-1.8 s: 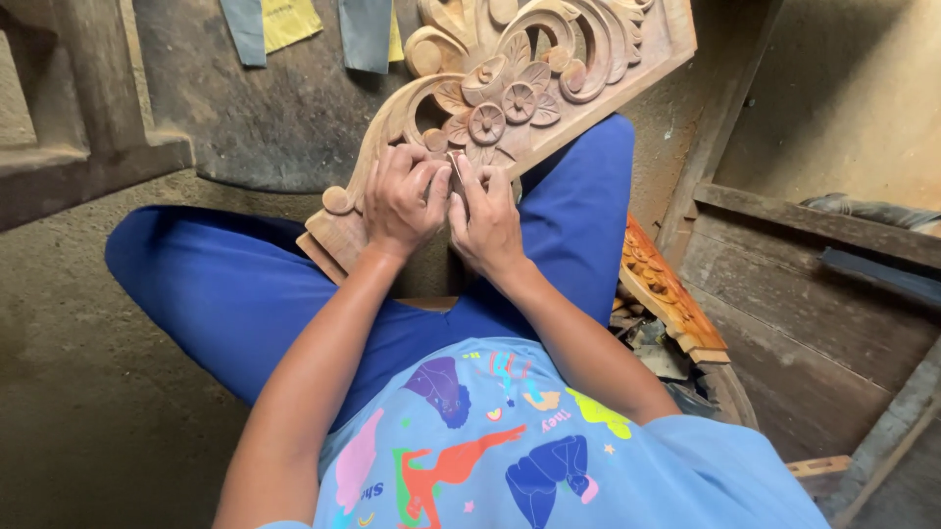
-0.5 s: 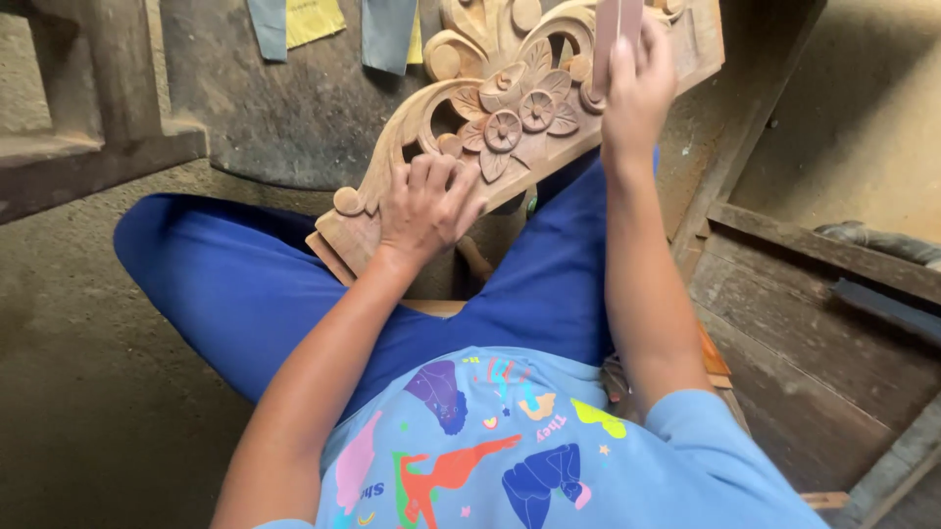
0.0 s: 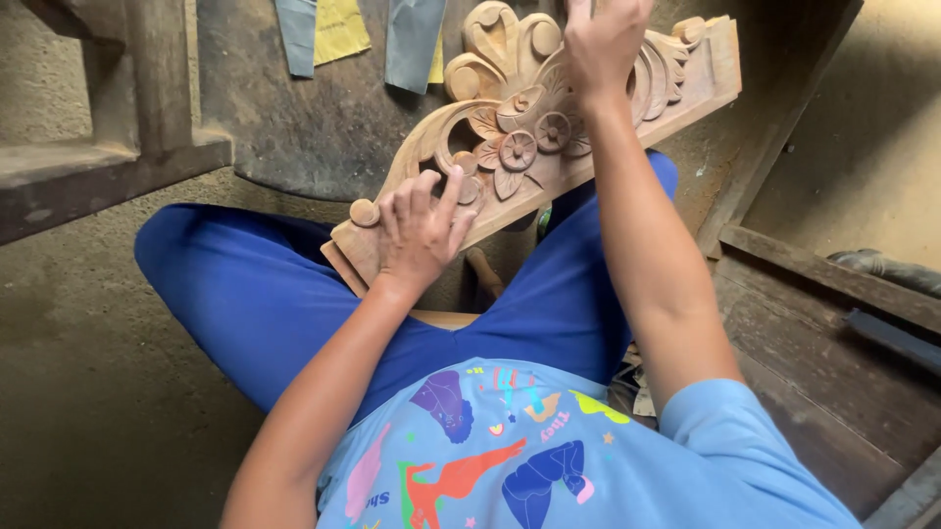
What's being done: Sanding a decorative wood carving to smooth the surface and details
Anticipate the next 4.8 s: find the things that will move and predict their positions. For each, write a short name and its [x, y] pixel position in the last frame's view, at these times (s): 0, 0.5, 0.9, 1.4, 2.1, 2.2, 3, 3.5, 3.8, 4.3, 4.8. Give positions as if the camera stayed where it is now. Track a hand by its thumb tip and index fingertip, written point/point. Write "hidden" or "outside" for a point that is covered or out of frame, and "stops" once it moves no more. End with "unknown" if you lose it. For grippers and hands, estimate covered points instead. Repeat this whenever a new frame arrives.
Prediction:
carved wooden panel: [535, 138] [547, 143] [547, 160] [541, 170] [545, 163] [546, 163] [533, 172] [540, 161] [538, 140] [500, 176] [477, 219]
folded pinkish-brown sandpaper: [608, 36] [591, 9] outside stops
grey sandpaper sheet with yellow back: [415, 43] [521, 116] [605, 174] [581, 184] [538, 224] [587, 169] [569, 204] [576, 169] [554, 170] [706, 177] [498, 287]
left hand: [471, 207]/[453, 165] [485, 231]/[474, 188] [472, 241]/[471, 216] [427, 200]/[394, 166] [425, 198]/[391, 165] [426, 197]/[391, 164] [420, 199]/[390, 165] [430, 204]/[402, 165] [448, 249]/[447, 179] [348, 221]/[390, 183] [496, 329]/[486, 295]

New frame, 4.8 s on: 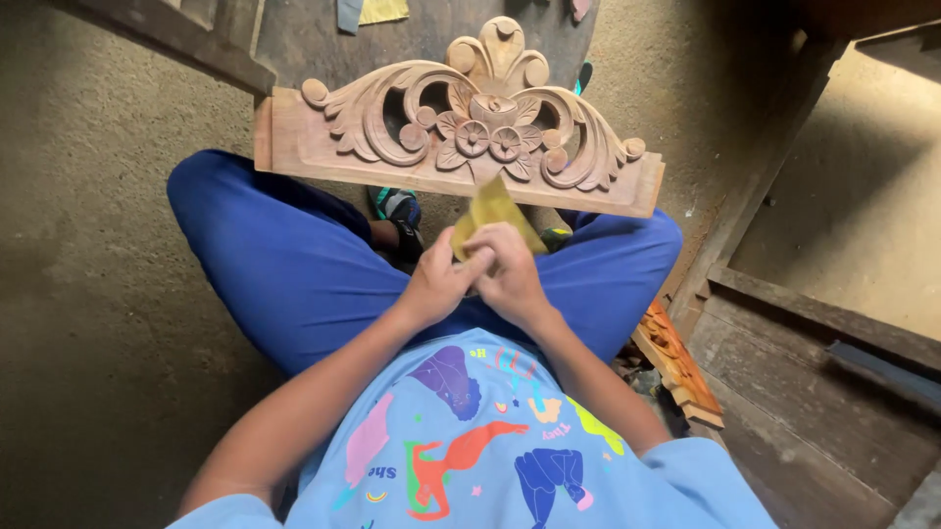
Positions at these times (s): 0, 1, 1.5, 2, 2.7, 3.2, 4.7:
carved wooden panel: [488, 140] [488, 140] [468, 139] [464, 125] [472, 137] [481, 136] [481, 147]
grey sandpaper sheet with yellow back: [496, 217] [585, 205] [465, 93] [478, 76] [478, 92] [477, 89] [470, 89]
left hand: [488, 258]/[482, 239] [457, 169]/[456, 170] [387, 39]/[369, 28] [387, 41]/[367, 22] [385, 37]/[369, 24] [389, 43]/[372, 21] [384, 50]/[367, 29]
right hand: [466, 261]/[475, 247] [567, 193]/[578, 179] [441, 112]/[439, 110] [448, 106]/[451, 102] [453, 87]/[456, 97] [451, 96]/[457, 96] [462, 93]/[456, 92]

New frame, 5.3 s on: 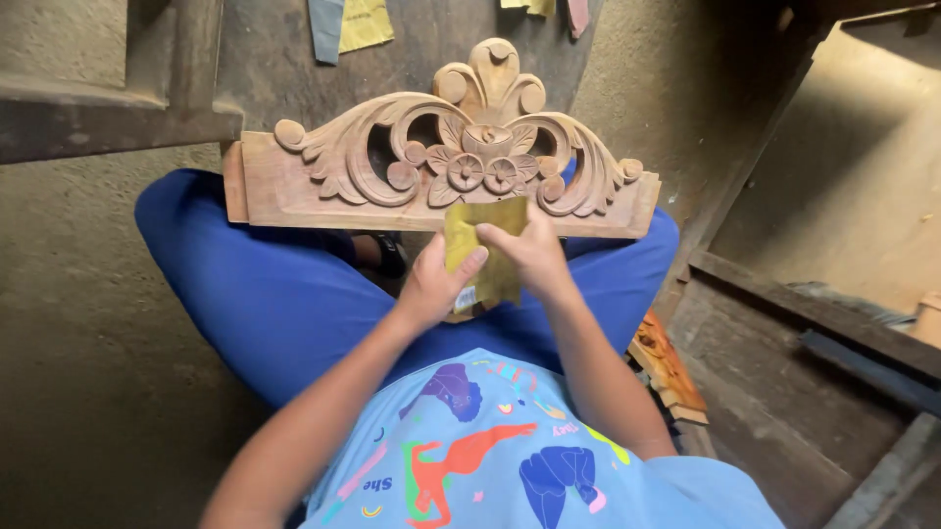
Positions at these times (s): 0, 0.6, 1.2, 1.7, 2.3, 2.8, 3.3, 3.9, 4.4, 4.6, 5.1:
carved wooden panel: [482, 172] [482, 172] [469, 158] [480, 152] [472, 153] [471, 154] [472, 157] [475, 147] [472, 144] [474, 142] [472, 161]
grey sandpaper sheet with yellow back: [484, 250] [415, 185] [426, 140] [437, 136] [430, 138] [405, 160] [429, 142] [434, 146] [439, 131] [430, 124] [436, 141]
left hand: [473, 245]/[456, 262] [422, 180]/[413, 180] [427, 146]/[422, 124] [431, 149]/[435, 138] [430, 147]/[431, 134] [412, 157]/[404, 150] [429, 147]/[433, 139] [431, 131]/[438, 128] [440, 136]/[440, 127] [445, 128]/[439, 128] [448, 134]/[441, 130]
right hand: [477, 232]/[493, 208] [482, 200]/[483, 192] [506, 99]/[520, 89] [512, 101]/[528, 85] [512, 102]/[527, 84] [511, 102]/[523, 89] [512, 106]/[522, 92] [511, 98]/[523, 81] [511, 100]/[522, 86] stops

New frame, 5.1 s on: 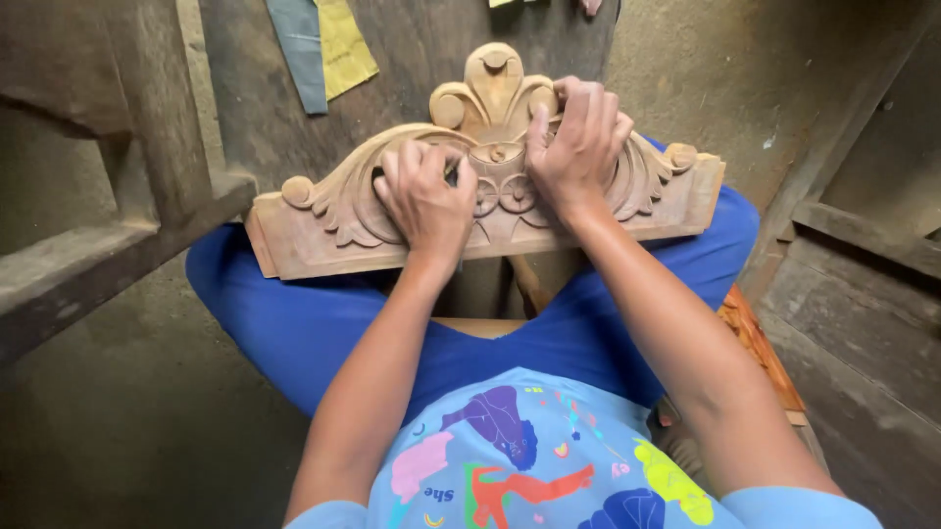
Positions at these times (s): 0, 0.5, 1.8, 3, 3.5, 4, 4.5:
carved wooden panel: [497, 193] [497, 192] [506, 147] [409, 123] [400, 101] [407, 77] [397, 80]
folded pinkish-brown sandpaper: [591, 6] [591, 6] [591, 6] [591, 6] [591, 6] [591, 6] outside
grey sandpaper sheet with yellow back: [451, 172] [452, 153] [672, 140] [447, 330] [614, 16] [582, 20] [582, 20]
left hand: [466, 159]/[457, 157] [464, 164]/[456, 164] [422, 231]/[421, 242] outside outside [357, 177]/[342, 171] [333, 166]/[316, 153]
right hand: [545, 102]/[559, 80] [541, 115]/[556, 91] [671, 124]/[666, 115] [446, 317]/[445, 300] [625, 44]/[619, 18] outside [565, 5]/outside

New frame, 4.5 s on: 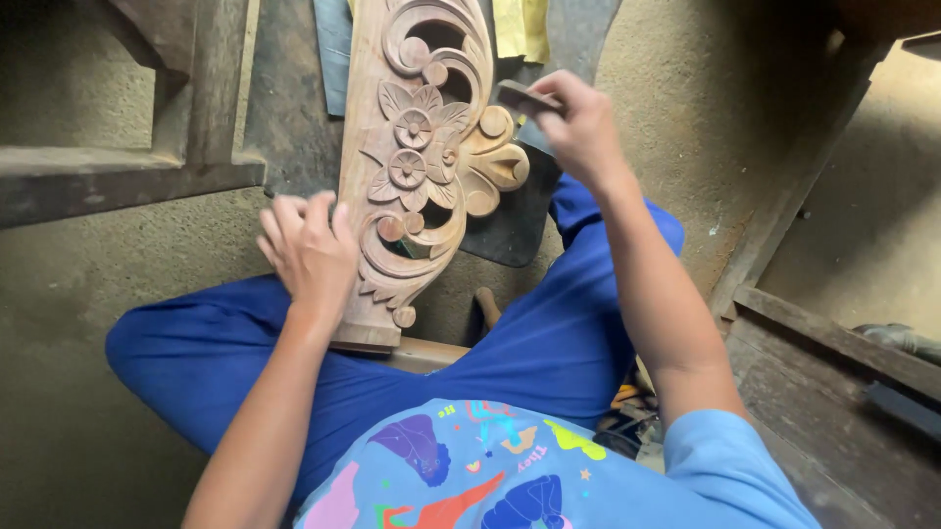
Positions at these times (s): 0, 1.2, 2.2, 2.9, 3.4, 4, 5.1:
folded pinkish-brown sandpaper: [528, 98] [432, 112] [443, 113] [464, 120] [421, 124] [455, 140] [472, 101]
left hand: [348, 209]/[334, 198] [351, 71]/[326, 55] [353, 78]/[331, 67] [355, 82]/[328, 71] [360, 87]/[332, 77] [358, 90]/[331, 86] [340, 88]/[333, 82]
right hand: [541, 110]/[529, 99] [456, 116]/[448, 106] [461, 113]/[455, 112] [467, 121]/[472, 114] [437, 134]/[445, 125] [456, 153]/[453, 146] [462, 110]/[461, 100]

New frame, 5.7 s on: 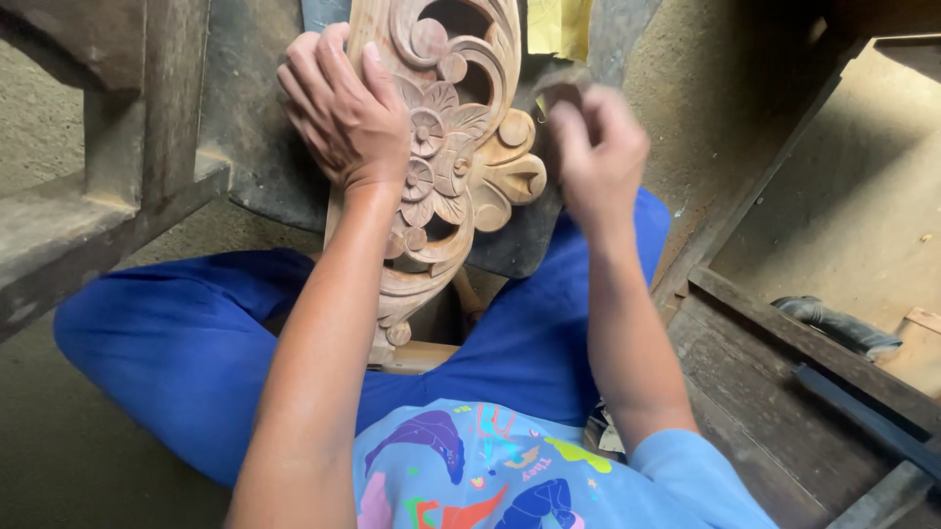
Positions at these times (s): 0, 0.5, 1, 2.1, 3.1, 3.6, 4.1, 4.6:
folded pinkish-brown sandpaper: [563, 88] [550, 42] stops
grey sandpaper sheet with yellow back: hidden [567, 114] [564, 187] [491, 168] [484, 165] [481, 158] [499, 147] [497, 170]
left hand: [369, 50]/[342, 33] [368, 55]/[339, 39] [369, 61]/[327, 46] [372, 69]/[343, 54] [373, 66]/[338, 51] [376, 63]/[336, 47] [374, 61]/[333, 46] [378, 68]/[336, 51]
right hand: [556, 116]/[559, 117] [548, 132]/[579, 90] [542, 185]/[562, 163] [468, 172]/[481, 163] [462, 175]/[471, 166] [465, 173]/[478, 172] [470, 153]/[479, 152] [481, 178]/[480, 164]

